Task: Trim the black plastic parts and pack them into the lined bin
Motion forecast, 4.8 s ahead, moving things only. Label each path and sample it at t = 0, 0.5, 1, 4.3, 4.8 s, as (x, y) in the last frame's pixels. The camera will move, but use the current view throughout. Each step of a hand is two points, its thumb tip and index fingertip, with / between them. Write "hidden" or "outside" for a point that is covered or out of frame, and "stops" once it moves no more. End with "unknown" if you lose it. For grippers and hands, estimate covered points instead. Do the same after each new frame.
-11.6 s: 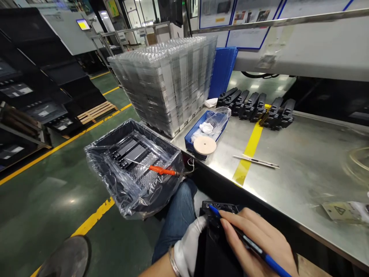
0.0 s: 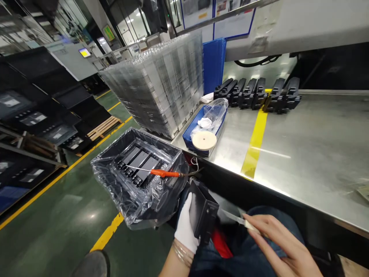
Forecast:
black plastic housing part: (202, 212) (196, 215) (195, 220) (205, 239) (208, 236)
thin trimming knife: (243, 222) (252, 221) (237, 258) (231, 228) (235, 211)
left hand: (193, 197)/(201, 192) (185, 190)/(195, 188) (181, 195)/(194, 198) (174, 219)/(196, 219) unknown
right hand: (252, 233)/(241, 219) (261, 238)/(247, 225) (238, 255)/(238, 273) (242, 239)/(231, 227) (242, 224)/(231, 214)

